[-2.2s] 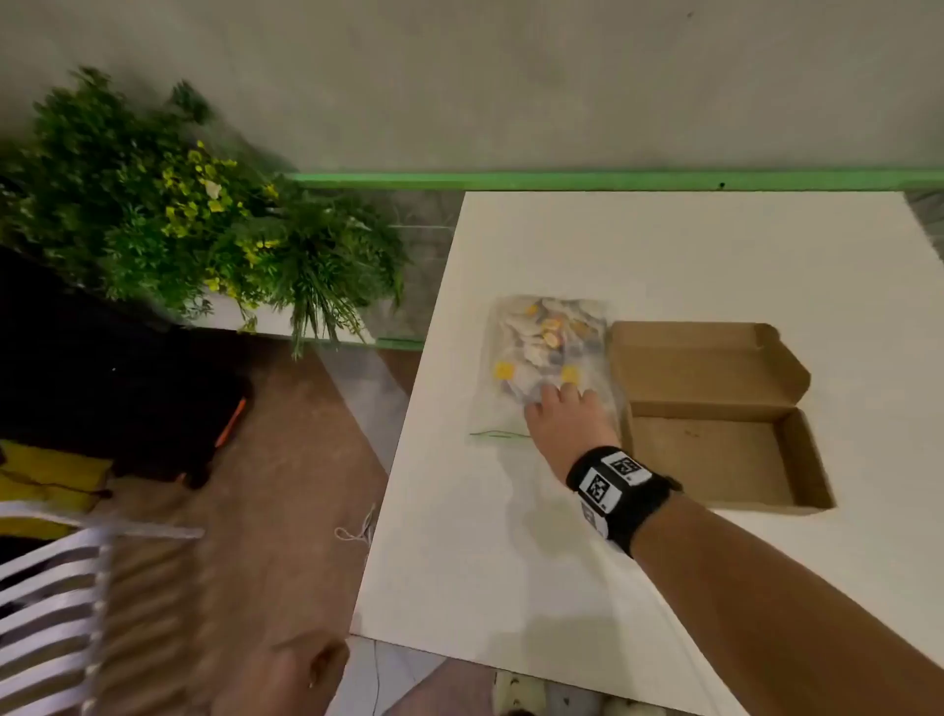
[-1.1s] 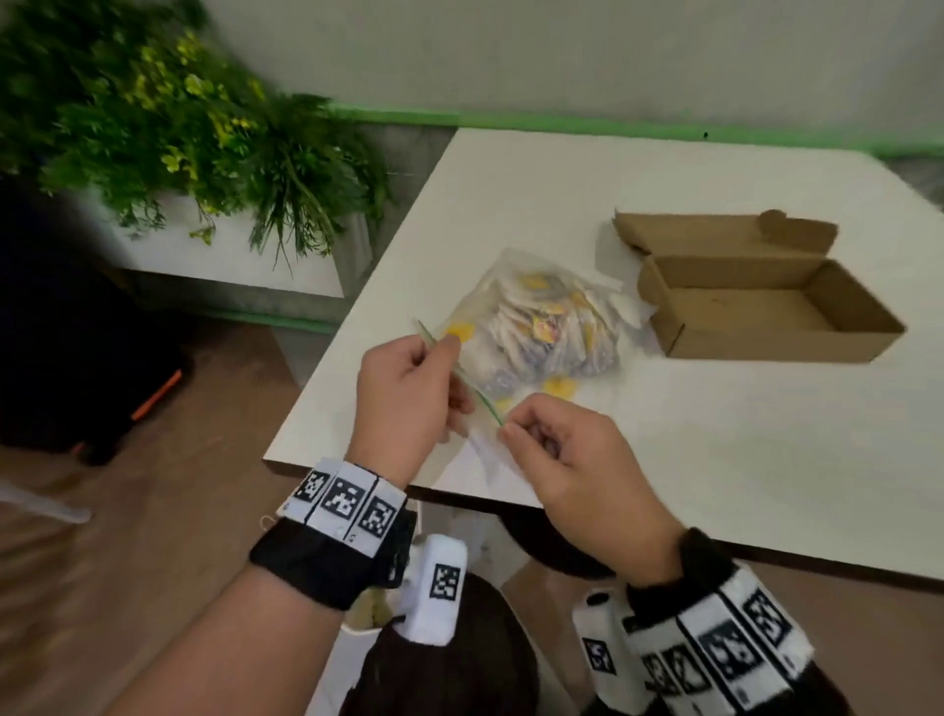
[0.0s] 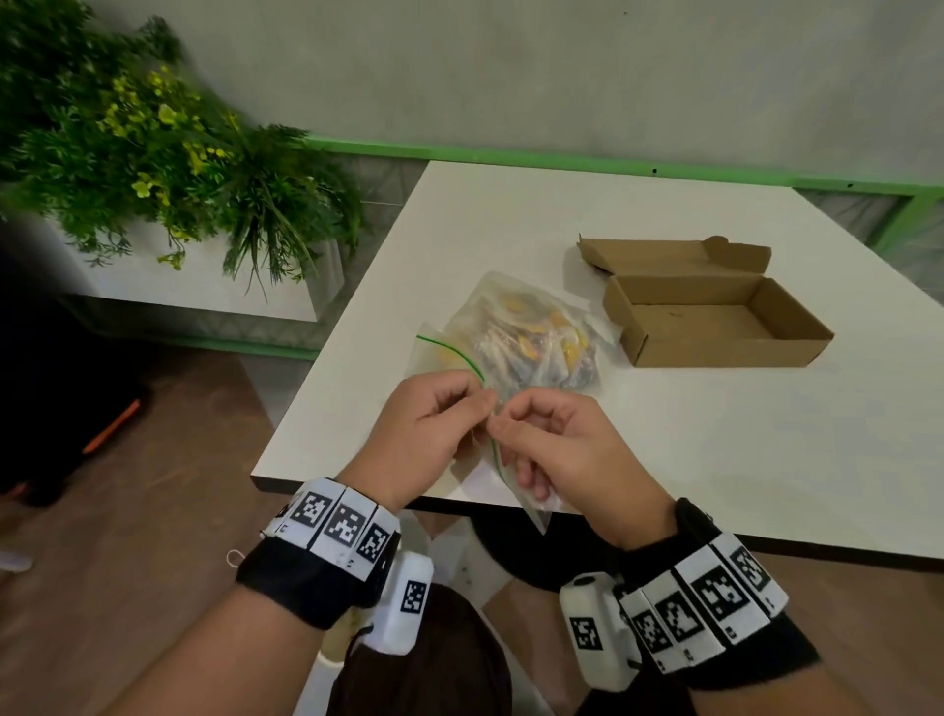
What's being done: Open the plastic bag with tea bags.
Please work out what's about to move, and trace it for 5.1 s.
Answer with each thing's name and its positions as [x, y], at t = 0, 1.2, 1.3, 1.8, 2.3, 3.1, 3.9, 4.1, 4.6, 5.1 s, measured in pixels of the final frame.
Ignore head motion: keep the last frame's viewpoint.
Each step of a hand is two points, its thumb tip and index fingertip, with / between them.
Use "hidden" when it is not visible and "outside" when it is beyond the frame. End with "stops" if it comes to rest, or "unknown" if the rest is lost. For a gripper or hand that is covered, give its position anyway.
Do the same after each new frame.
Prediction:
clear zip bag of tea bags: [519, 357] [503, 345] [495, 340] [495, 286] [497, 290] [505, 301] [495, 340] [484, 354] [490, 362] [488, 368]
left hand: [495, 394]/[478, 432] [477, 390]/[472, 413] [467, 393]/[461, 416] [397, 349]/[391, 331] [431, 238]/[444, 206] [387, 275]/[414, 285] [423, 308]/[432, 325] [405, 299]/[420, 298] [410, 317]/[439, 333] [440, 328]/[454, 348]
right hand: [492, 423]/[498, 439] [492, 403]/[499, 423] [490, 395]/[498, 416] [590, 200]/[596, 226] [523, 183]/[533, 193] [604, 260]/[581, 226] [568, 296]/[539, 305] [528, 353]/[525, 358] [546, 315]/[534, 330] [570, 335]/[562, 332]

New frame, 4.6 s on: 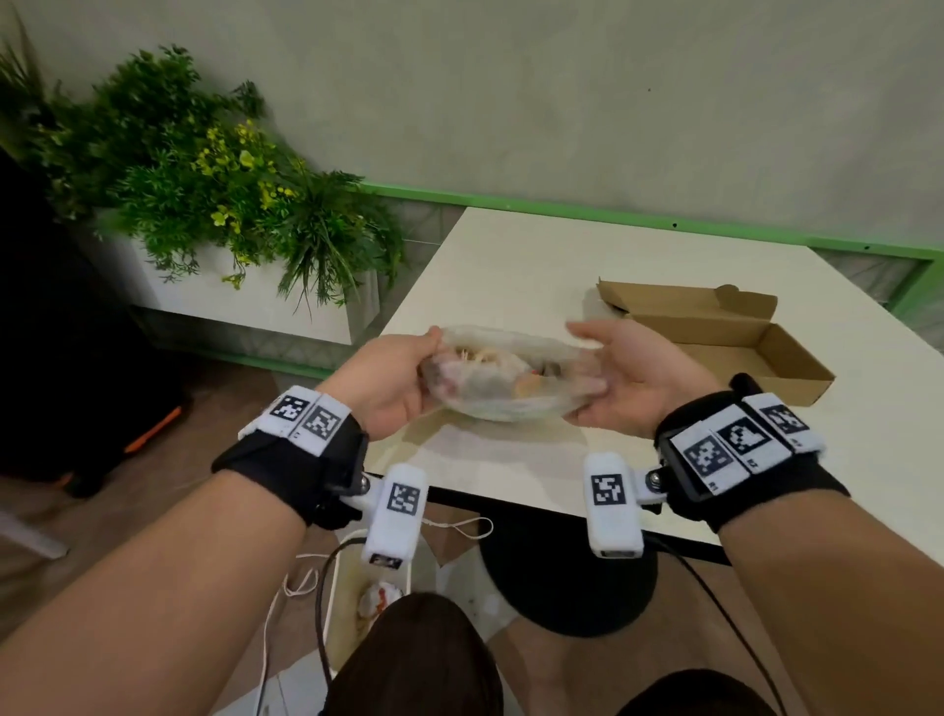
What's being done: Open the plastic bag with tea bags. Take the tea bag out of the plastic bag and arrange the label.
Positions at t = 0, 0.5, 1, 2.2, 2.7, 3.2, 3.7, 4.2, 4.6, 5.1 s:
clear zip bag of tea bags: [509, 375] [507, 382] [508, 381] [525, 386] [527, 385] [517, 365] [490, 360] [489, 368] [490, 369] [489, 360]
open brown cardboard box: [723, 343] [723, 343] [723, 343] [710, 399] stops
left hand: [443, 333]/[467, 349] [468, 344]/[478, 363] [464, 345]/[457, 352] [493, 421]/[501, 344] [489, 419]/[504, 344] [509, 411]/[493, 338] [490, 411]/[477, 338] [490, 413]/[481, 345] [494, 411]/[481, 341] [491, 405]/[458, 330]
right hand: [560, 337]/[549, 349] [581, 359]/[574, 354] [591, 363]/[596, 345] [696, 476]/[674, 427] [678, 501]/[679, 436] [480, 376]/[495, 388] [471, 383]/[501, 397] [480, 382]/[504, 401] [485, 377]/[507, 393] [496, 369]/[513, 374]

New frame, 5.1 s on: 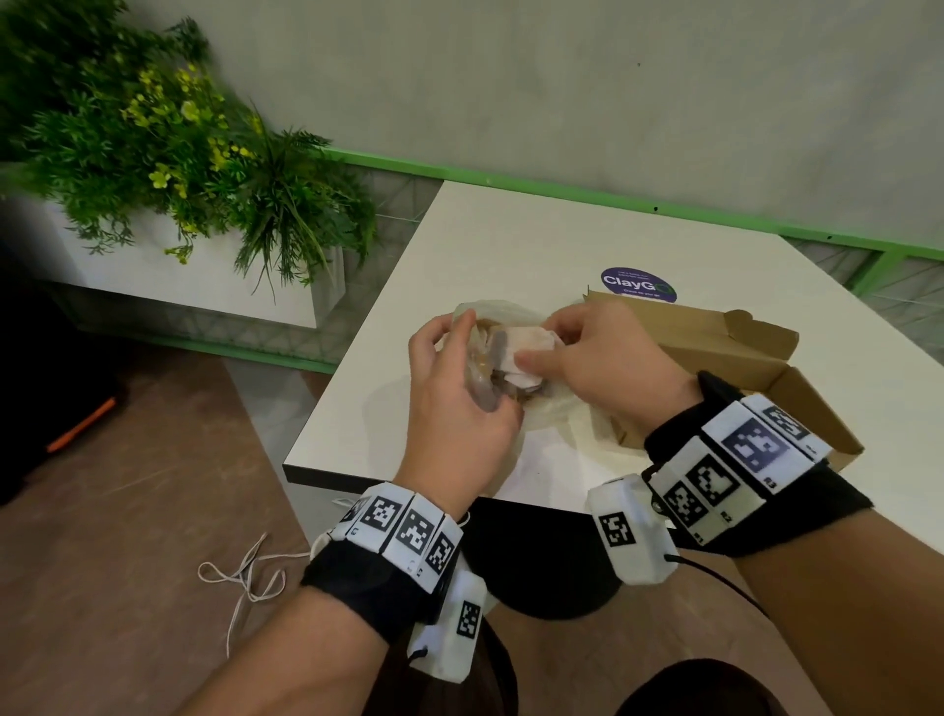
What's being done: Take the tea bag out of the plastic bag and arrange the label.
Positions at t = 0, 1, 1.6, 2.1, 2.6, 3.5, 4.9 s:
clear zip bag of tea bags: [504, 347] [520, 329] stops
bunch of tea bags with yellow tags: [521, 357] [551, 404] [535, 380] [521, 380] [529, 391] [524, 402] [525, 390]
white tea bag with yellow tag: hidden hidden hidden [554, 446] [534, 429] [658, 316] [641, 368]
left hand: [509, 397]/[470, 313] [540, 382]/[563, 398] [535, 413]/[536, 374] [535, 410]/[527, 385] [553, 419]/[542, 396] [523, 424]/[526, 420] [516, 411]/[535, 400]
right hand: [515, 357]/[533, 362] [536, 405]/[555, 383] [574, 391]/[579, 400] [571, 423]/[565, 422] [553, 408]/[558, 395] [677, 280]/[675, 279] [650, 338]/[646, 311]

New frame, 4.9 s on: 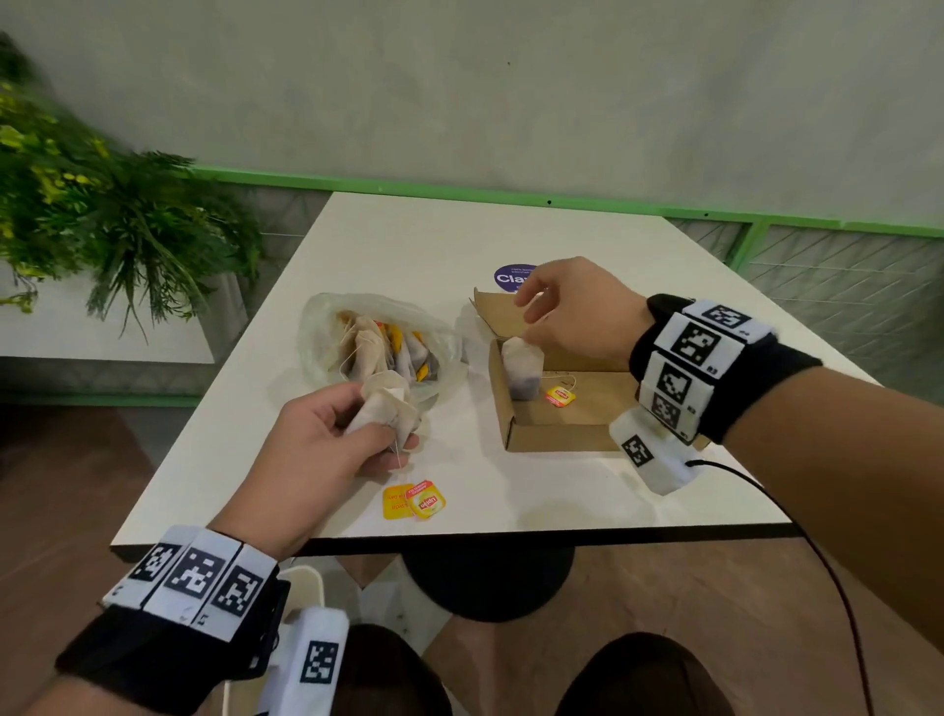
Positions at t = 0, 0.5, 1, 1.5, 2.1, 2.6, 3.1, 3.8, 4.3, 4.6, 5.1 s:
bunch of tea bags with yellow tags: [386, 413] [385, 413] [381, 409] [377, 402] [389, 413] [417, 447] [425, 443] stops
white tea bag with yellow tag: [522, 368] [521, 368] [514, 356] [514, 356] [523, 341] [548, 367] [549, 350] [558, 315] [580, 397] [531, 399] [530, 374]
left hand: [391, 434]/[408, 420] [391, 435]/[408, 422] [390, 426]/[402, 409] [388, 409]/[392, 386] [407, 423]/[402, 377] [433, 444]/[422, 420] [421, 440]/[411, 401] [410, 429]/[406, 401] stops
right hand: [525, 337]/[519, 310] [528, 373]/[538, 365] [549, 357]/[544, 354] [551, 379]/[544, 388] [530, 323]/[526, 330] [554, 360]/[559, 352] [553, 325]/[543, 332] [568, 291]/[553, 290] [585, 390]/[563, 381] [527, 413]/[513, 390] [527, 352]/[532, 366]

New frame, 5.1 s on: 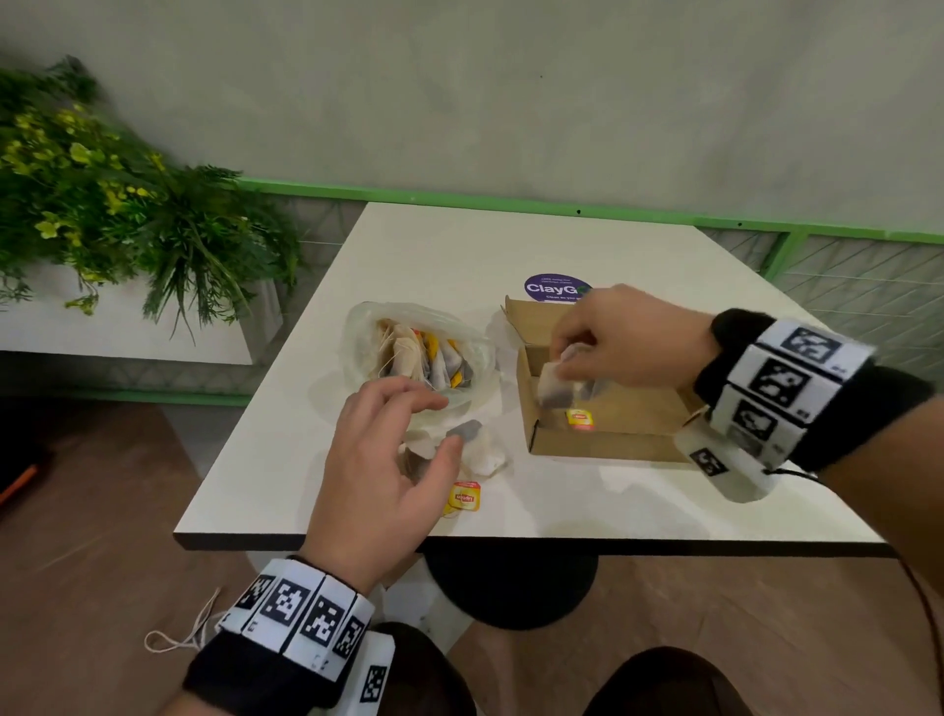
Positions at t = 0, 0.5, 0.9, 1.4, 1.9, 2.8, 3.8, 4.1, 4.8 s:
white tea bag with yellow tag: [563, 384] [495, 366] [555, 375] [544, 363] [548, 360] [559, 354] stops
white tea bag with yellow tag: hidden [446, 414] [448, 414] [446, 412] [444, 413] [607, 276] [581, 343] [566, 429] [604, 460]
left hand: [453, 439]/[446, 408] [435, 413]/[444, 418] [436, 417]/[446, 420] [439, 419]/[446, 428] [437, 412]/[443, 426] [547, 379]/[562, 438] [540, 397]/[564, 413] [543, 393]/[580, 341] [594, 415]/[603, 405]
right hand: [561, 362]/[566, 376] [473, 359]/[472, 357] [572, 362]/[561, 365] [551, 343]/[552, 348] [448, 385]/[450, 364] [612, 282]/[618, 284] [593, 349]/[595, 358] [574, 423]/[574, 432] [618, 454]/[599, 445]

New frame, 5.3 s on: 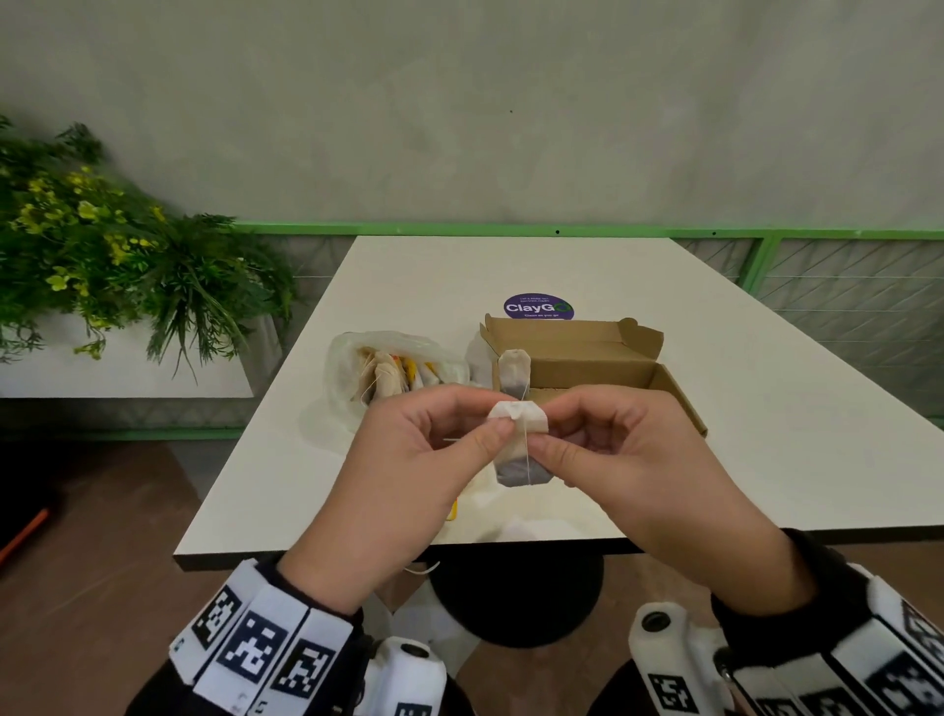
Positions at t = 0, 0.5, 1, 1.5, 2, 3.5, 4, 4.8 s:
bunch of tea bags with yellow tags: [422, 462] [422, 462] [422, 462] [422, 462] [422, 462] [426, 465] [384, 455] hidden
white tea bag with yellow tag: [521, 443] [516, 426] [501, 449] [539, 366] [511, 375] stops
white tea bag with yellow tag: hidden hidden hidden hidden hidden [487, 477] [511, 478] [518, 397]
left hand: [509, 425]/[526, 412] [514, 420]/[498, 362] [499, 436]/[514, 367] [331, 420]/[336, 407] [328, 438]/[335, 428] [426, 482]/[438, 466] [502, 468]/[497, 474] [460, 464]/[465, 469]
right hand: [528, 448]/[521, 438] [526, 392]/[524, 403] [524, 404]/[511, 395] [536, 355]/[552, 352] [514, 367]/[526, 363] [509, 475]/[506, 482] [528, 456]/[518, 459] [523, 387]/[528, 375]

